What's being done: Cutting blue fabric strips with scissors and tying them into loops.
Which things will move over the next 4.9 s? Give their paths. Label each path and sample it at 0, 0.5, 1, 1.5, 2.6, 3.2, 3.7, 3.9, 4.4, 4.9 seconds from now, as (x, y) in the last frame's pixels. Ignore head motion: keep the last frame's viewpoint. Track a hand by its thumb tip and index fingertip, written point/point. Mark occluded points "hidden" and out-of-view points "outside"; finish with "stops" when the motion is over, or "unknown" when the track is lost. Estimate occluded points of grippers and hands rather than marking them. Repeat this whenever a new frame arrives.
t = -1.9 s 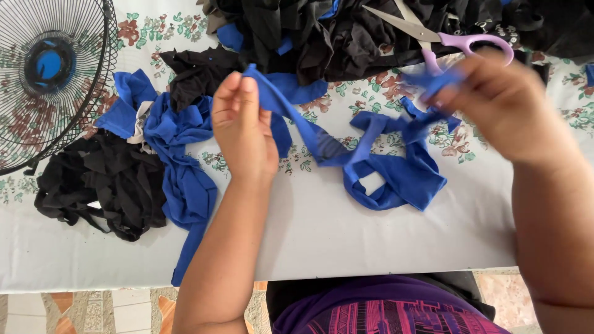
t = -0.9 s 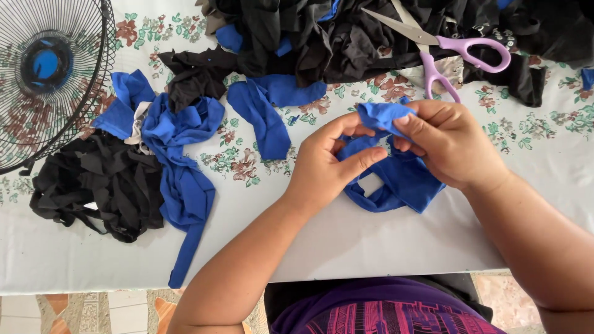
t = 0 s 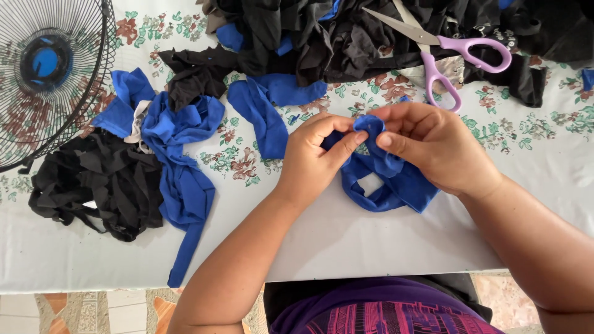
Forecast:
long blue fabric strip: (385, 165) (382, 165) (385, 159) (387, 167) (386, 164) (377, 171) (371, 163) stops
left hand: (363, 136)/(356, 130) (372, 152)/(346, 93) (358, 134)/(359, 124) (375, 148)/(369, 144) (371, 146)/(366, 140) (367, 149)/(371, 139) (361, 151)/(363, 141) (355, 154)/(353, 147) (359, 152)/(357, 146) (359, 144)/(355, 138)
right hand: (386, 132)/(379, 120) (381, 136)/(376, 135) (389, 129)/(380, 128) (388, 131)/(383, 131) (393, 129)/(389, 138) (382, 160)/(383, 154) (375, 170)/(374, 164) (375, 169)/(376, 164) (376, 168)/(382, 146) (379, 166)/(378, 159)

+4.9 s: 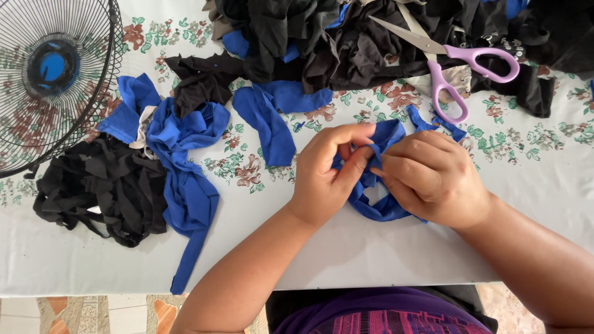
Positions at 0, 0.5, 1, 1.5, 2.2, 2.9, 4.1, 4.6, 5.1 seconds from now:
long blue fabric strip: (374, 169) (378, 174) (382, 175) (384, 171) (382, 173) (394, 169) (390, 165) (379, 165) (380, 155)
left hand: (364, 149)/(361, 143) (363, 158)/(373, 154) (373, 167)/(378, 162) (367, 155)/(364, 147) (374, 167)/(378, 160) (367, 154)/(368, 150) (351, 135)/(351, 135) (354, 151)/(364, 140) (337, 133)/(348, 125)
right hand: (384, 171)/(384, 164) (390, 154)/(389, 147) (394, 160)/(396, 156) (408, 143)/(405, 138) (395, 158)/(401, 157) (429, 102)/(428, 98) (415, 105)/(429, 78) (389, 141)/(388, 131) (497, 50)/(513, 42)

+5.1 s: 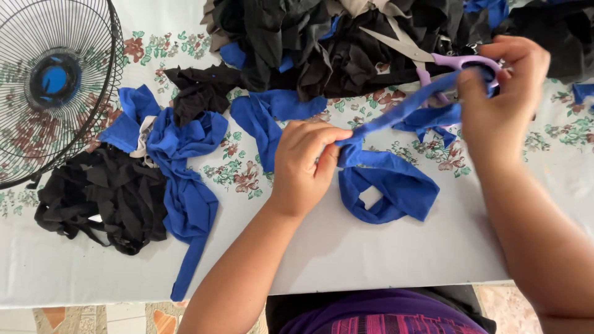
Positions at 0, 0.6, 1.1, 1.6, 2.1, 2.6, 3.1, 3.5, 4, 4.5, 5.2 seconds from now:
long blue fabric strip: (376, 162) (376, 155) (379, 163) (382, 153) (375, 173) (366, 170) (367, 168) (378, 172) (372, 151) (383, 155) (384, 160)
left hand: (334, 142)/(343, 134) (335, 139)/(341, 133) (356, 141)/(361, 136) (346, 129)/(347, 126) (344, 155)/(355, 122) (341, 143)/(348, 130) (343, 122)/(340, 101) (373, 166)/(369, 163) (367, 154)/(358, 155) (376, 166)/(371, 169) (383, 165)/(356, 170)
right hand: (483, 61)/(497, 53) (449, 74)/(444, 72) (381, 138)/(368, 119) (401, 127)/(401, 124) (467, 80)/(466, 80) (417, 112)/(416, 95) (384, 151)/(385, 151) (393, 146)/(400, 168) (446, 96)/(448, 123) (434, 85)/(456, 120) (411, 158)/(407, 158)

